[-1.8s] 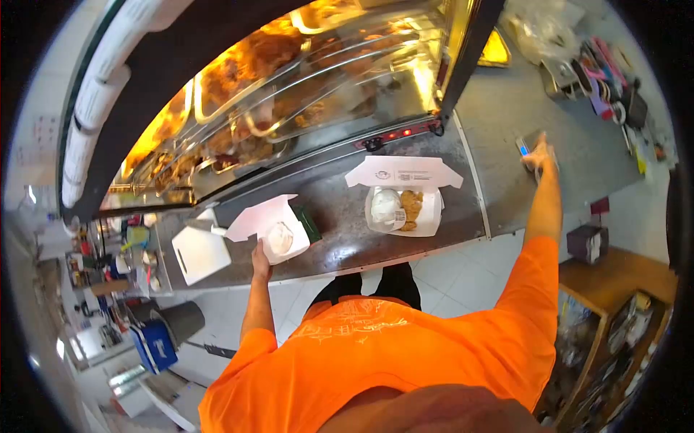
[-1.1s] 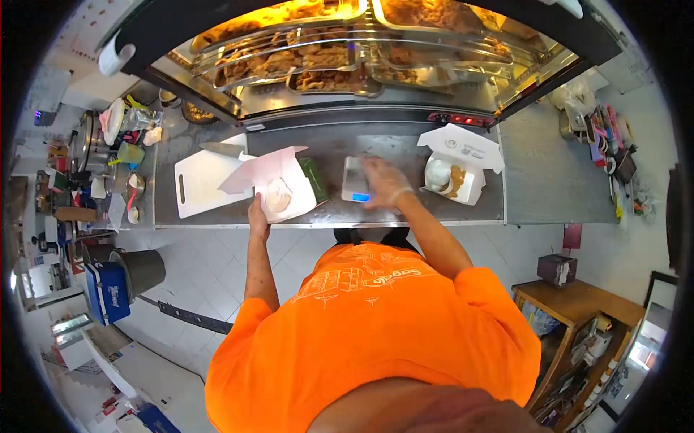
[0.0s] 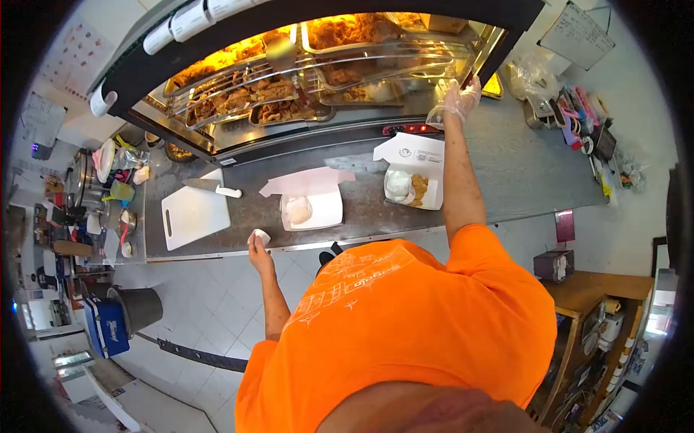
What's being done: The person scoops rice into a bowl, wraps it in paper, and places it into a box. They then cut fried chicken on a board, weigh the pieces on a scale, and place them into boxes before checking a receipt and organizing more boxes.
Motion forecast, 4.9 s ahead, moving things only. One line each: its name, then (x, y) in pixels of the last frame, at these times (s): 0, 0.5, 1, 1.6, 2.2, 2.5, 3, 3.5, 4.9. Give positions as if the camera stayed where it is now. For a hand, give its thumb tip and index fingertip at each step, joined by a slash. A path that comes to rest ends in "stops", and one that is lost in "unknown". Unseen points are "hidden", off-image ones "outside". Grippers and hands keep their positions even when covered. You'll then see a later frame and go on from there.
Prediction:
curled paper receipt: (260, 237) (254, 230) (273, 221) (270, 276) (270, 263) (267, 243) hidden hidden hidden
sliding glass warmer door: (396, 67) (320, 90) (248, 96) (248, 96) (248, 96) (248, 96) hidden hidden hidden
left hand: (257, 235)/(256, 232) (255, 227)/(242, 222) (270, 220)/(261, 212) (266, 274)/(260, 271) (267, 263)/(261, 259) (264, 242)/(260, 237) (282, 215)/(277, 214) (279, 206)/(278, 205) (302, 264)/(297, 250)
right hand: (453, 80)/(472, 76) (392, 94)/(397, 79) (420, 38)/(412, 31) outside outside (439, 14)/(428, 11) (312, 195)/(315, 197) (308, 189)/(317, 191) (319, 188)/(315, 185)

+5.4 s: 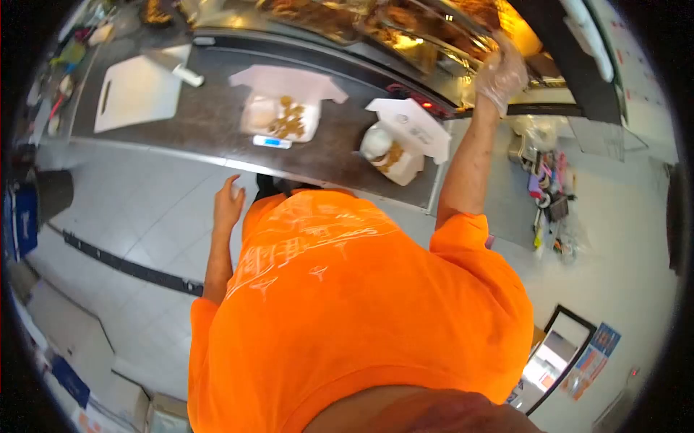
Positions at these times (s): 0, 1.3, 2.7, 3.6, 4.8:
open green takeout box with wrapped rice: (282, 111) (282, 111) (282, 111) (318, 122) (474, 170)
open white takeout box with rice and chicken: (396, 148) (396, 148) (396, 148) (392, 149) (501, 192)
curled paper receipt: hidden (232, 215) (214, 188) hidden (464, 161)
handful of fried chicken bites: (287, 118) (287, 118) (287, 118) (324, 130) (475, 178)
left hand: (243, 189)/(240, 176) (236, 211)/(232, 202) (211, 183)/(210, 177) (292, 97)/(283, 102) (469, 177)/(477, 163)
right hand: (503, 48)/(501, 38) (518, 10)/(510, 7) (307, 113)/(303, 105) (414, 169)/(419, 172) (484, 196)/(482, 198)

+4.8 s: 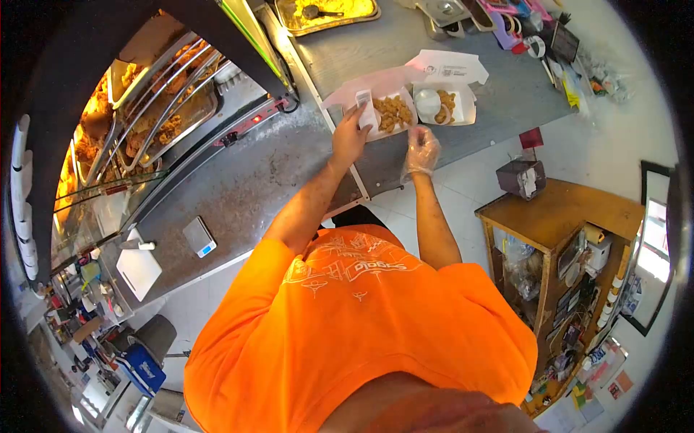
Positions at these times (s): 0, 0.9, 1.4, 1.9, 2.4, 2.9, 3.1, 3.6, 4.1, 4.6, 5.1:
curled paper receipt: (365, 108) (358, 129) (352, 130) (352, 130) (352, 130) (352, 130) (352, 130) (352, 130) hidden hidden hidden
printed order receipt: hidden (100, 52) (100, 52) (34, 272) (34, 273) (35, 267) (35, 270) (84, 306) (99, 314) (100, 315) (118, 359)
sliding glass warmer door: hidden (98, 205) (98, 205) (98, 205) (96, 205) (112, 169) (140, 131) (131, 129) (131, 129) hidden hidden
sliding glass warmer door: hidden (92, 217) (92, 217) (92, 217) (92, 217) (92, 217) (92, 217) (92, 217) (97, 203) (95, 195) hidden
left hand: (370, 129)/(363, 105) (353, 159)/(346, 142) (30, 288)/(26, 293) (30, 276)/(25, 267) (30, 276)/(25, 269) (30, 272)/(25, 266) (28, 276)/(26, 270) (87, 313)/(82, 308) (104, 318)/(94, 313) (106, 317)/(94, 311) (120, 357)/(115, 360)
right hand: (413, 129)/(416, 130) (392, 117)/(395, 115) (230, 160)/(233, 157) (180, 209)/(180, 207) (104, 200)/(108, 197) (128, 147)/(145, 138) (168, 100)/(185, 88) (208, 72)/(228, 69) (89, 254)/(93, 247) (103, 225)/(112, 222) (131, 296)/(132, 293)

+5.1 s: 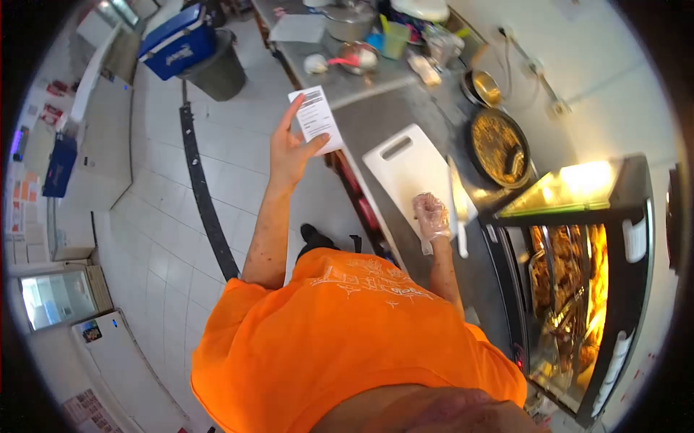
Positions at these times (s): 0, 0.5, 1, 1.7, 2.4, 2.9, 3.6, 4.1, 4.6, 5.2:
printed order receipt: (317, 120) (200, 94) (229, 248) (258, 326) outside hidden hidden hidden hidden hidden
left hand: (328, 138)/(306, 97) (208, 99)/(195, 86) (226, 236)/(215, 245) (255, 344)/(256, 329) outside outside outside outside outside outside
right hand: (421, 201)/(422, 200) (297, 117)/(300, 120) (223, 110)/(227, 112) (186, 234)/(184, 232) (207, 401)/(208, 401) outside outside outside outside outside

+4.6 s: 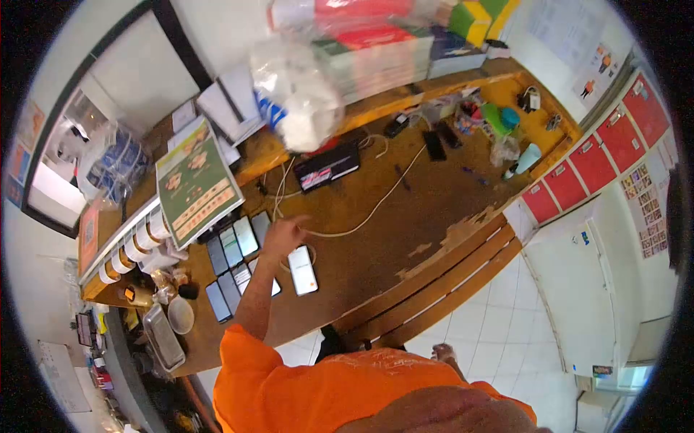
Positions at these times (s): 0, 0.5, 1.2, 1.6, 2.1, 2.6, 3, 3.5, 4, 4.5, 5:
printed order receipt: hidden hidden hidden (445, 22) (449, 28) (454, 33) (465, 33) (479, 32) (543, 215) outside outside
stack of yellow, green and orange boxes: (468, 22) (468, 22) (468, 22) (468, 22) (486, 27) (502, 33) (474, 31) (503, 37) (521, 158) outside outside
left hand: (304, 228)/(303, 216) (505, 117)/(502, 112) (514, 82)/(502, 71) (461, 0)/outside (490, 31)/(476, 21) (457, 14)/(453, 16) (439, 7)/(446, 20) (485, 15)/(483, 25) (545, 191)/(527, 156) outside outside
right hand: (434, 346)/(432, 347) (476, 361)/(477, 359) (542, 241)/(542, 240) (535, 117)/(528, 116) (522, 69)/(511, 69) (511, 43)/(513, 36) (505, 44)/(503, 44) (522, 54)/(517, 50) (526, 156)/(510, 150) outside outside

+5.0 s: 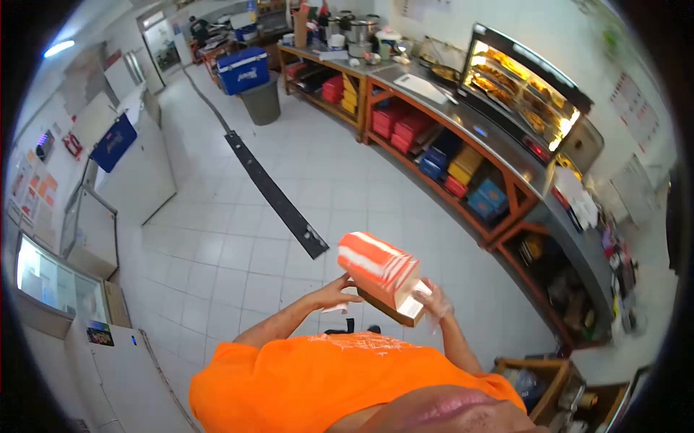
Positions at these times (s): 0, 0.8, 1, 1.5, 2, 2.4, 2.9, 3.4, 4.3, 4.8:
printed order receipt: (335, 307) (325, 99) (318, 72) (314, 53) hidden hidden hidden hidden hidden hidden
stack of yellow, green and orange boxes: (382, 276) (343, 99) (326, 67) (309, 46) stops
single yellow, green and orange box: hidden hidden hidden hidden hidden (308, 32) (322, 21) (333, 37) (338, 44) (344, 42)
left hand: (359, 301)/(359, 273) (326, 88)/(328, 90) (316, 67)/(318, 69) (311, 51)/(313, 50) (307, 42)/(301, 38) (308, 42)/(302, 39) (304, 22)/(304, 20) (311, 10)/(311, 9) (310, 4)/(309, 4) outside
right hand: (413, 295)/(417, 283) (359, 84)/(365, 84) (337, 49)/(342, 47) (312, 34)/(314, 33) (306, 37)/(308, 35) (308, 34)/(307, 32) (327, 20)/(328, 20) (339, 33)/(341, 35) (343, 40)/(346, 42) (350, 39)/(351, 42)

